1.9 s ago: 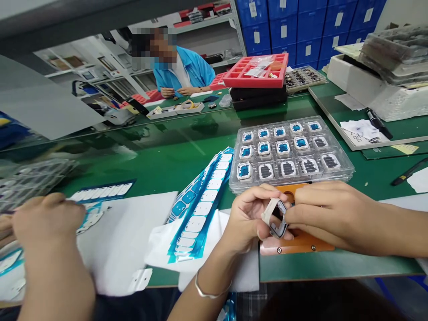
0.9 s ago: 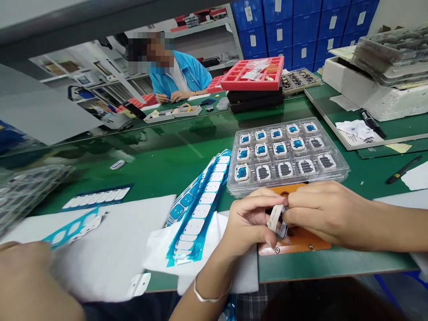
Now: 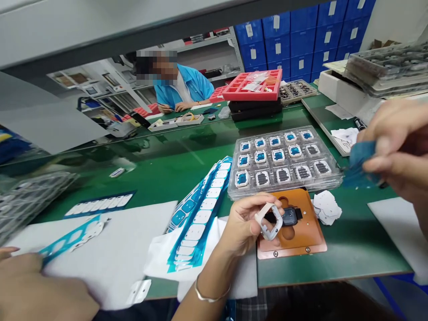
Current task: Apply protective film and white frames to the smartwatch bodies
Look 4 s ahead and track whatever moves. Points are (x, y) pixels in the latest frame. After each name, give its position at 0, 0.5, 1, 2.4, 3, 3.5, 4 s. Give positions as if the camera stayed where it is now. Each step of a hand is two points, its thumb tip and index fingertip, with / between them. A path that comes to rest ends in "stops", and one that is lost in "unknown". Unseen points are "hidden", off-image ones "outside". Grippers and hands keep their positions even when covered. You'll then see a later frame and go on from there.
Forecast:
white smartwatch frame: (270, 221) (289, 213) (290, 216) (287, 215) stops
blue protective film piece: (360, 162) hidden hidden hidden hidden (340, 204) (337, 211)
left hand: (257, 228)/(272, 201) (291, 233)/(287, 206) (297, 235)/(295, 208) (290, 226)/(286, 211) (288, 220)/(284, 207) (289, 222)/(292, 209) (287, 221)/(295, 205)
right hand: (352, 163)/(368, 165) (326, 202)/(326, 207) (323, 200)/(319, 207) (335, 208)/(333, 216) (327, 209)/(332, 214) (325, 209)/(330, 215) (333, 200)/(329, 213)

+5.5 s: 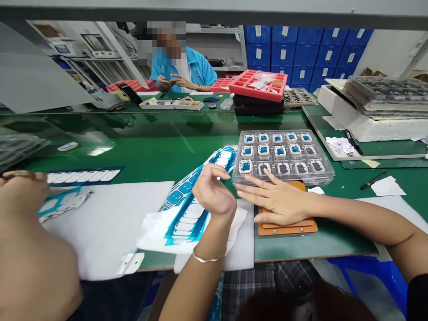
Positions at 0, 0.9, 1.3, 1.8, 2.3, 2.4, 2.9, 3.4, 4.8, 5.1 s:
white smartwatch frame: hidden (280, 193) (271, 187) (271, 189) (270, 187) (271, 187) (276, 192) (253, 181) (276, 196) (276, 194)
white adhesive backing paper: hidden hidden (271, 187) (271, 189) (270, 187) (271, 188) (276, 193) (253, 179) (278, 197) (280, 195)
left hand: (206, 170)/(225, 183) (255, 200)/(261, 177) (282, 211)/(265, 171) (283, 216)/(266, 172) (281, 210)/(265, 169) (282, 209)/(266, 168) (288, 212)/(273, 171) (237, 194)/(257, 164) (282, 234)/(279, 176) (283, 231)/(277, 177)
right hand: (251, 226)/(234, 195) (280, 207)/(279, 190) (279, 184)/(263, 179) (280, 185)/(259, 184) (277, 185)/(275, 177) (278, 185)/(280, 183) (280, 187)/(275, 190) (291, 169)/(293, 172) (274, 194)/(282, 192) (279, 189)/(286, 196)

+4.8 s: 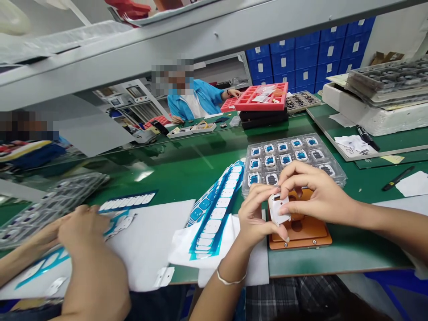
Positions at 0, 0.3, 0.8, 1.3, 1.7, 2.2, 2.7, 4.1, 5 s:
white smartwatch frame: (278, 209) (278, 206) (274, 203) (272, 203) (270, 202) (274, 204) (280, 214) (288, 219) (288, 218)
white adhesive backing paper: (280, 210) (280, 208) (282, 210) (317, 177) hidden hidden hidden hidden hidden
left hand: (289, 248)/(278, 188) (289, 244)/(277, 189) (282, 241)/(270, 187) (276, 239)/(266, 185) (275, 241)/(265, 187) (278, 247)/(270, 186) (288, 264)/(282, 193) (297, 269)/(298, 198) (295, 269)/(298, 199)
right hand: (276, 207)/(283, 205) (279, 202)/(287, 209) (285, 202)/(290, 214) (322, 184)/(315, 185) (338, 197)/(329, 205) (334, 200)/(328, 209) (316, 217)/(302, 216) (313, 226)/(297, 226) (314, 231)/(300, 220)

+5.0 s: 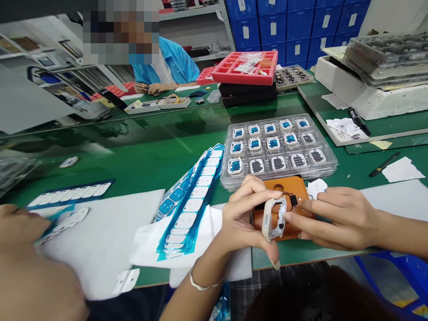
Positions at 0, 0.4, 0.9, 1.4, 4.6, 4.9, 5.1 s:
white smartwatch frame: (274, 218) (277, 211) (262, 184) (268, 184) (248, 176) (256, 180) (270, 191)
left hand: (280, 283)/(287, 195) (284, 255)/(277, 192) (256, 190)/(270, 176) (262, 191)/(265, 165) (243, 174)/(247, 164) (254, 187)/(255, 169) (275, 202)/(267, 179)
right hand: (304, 229)/(288, 216) (309, 200)/(315, 206) (319, 148)/(330, 160) outside outside unknown

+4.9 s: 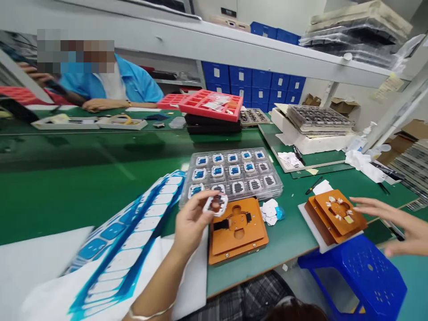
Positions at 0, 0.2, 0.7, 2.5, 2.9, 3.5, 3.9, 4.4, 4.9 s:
white smartwatch frame: (216, 203) (228, 212) (209, 194) hidden hidden (239, 214) stops
blue protective film piece: hidden hidden hidden hidden (99, 228) (254, 215) (340, 208) (335, 208) (335, 208)
left hand: (214, 208)/(216, 194) (231, 220)/(227, 202) (209, 195)/(202, 188) unknown

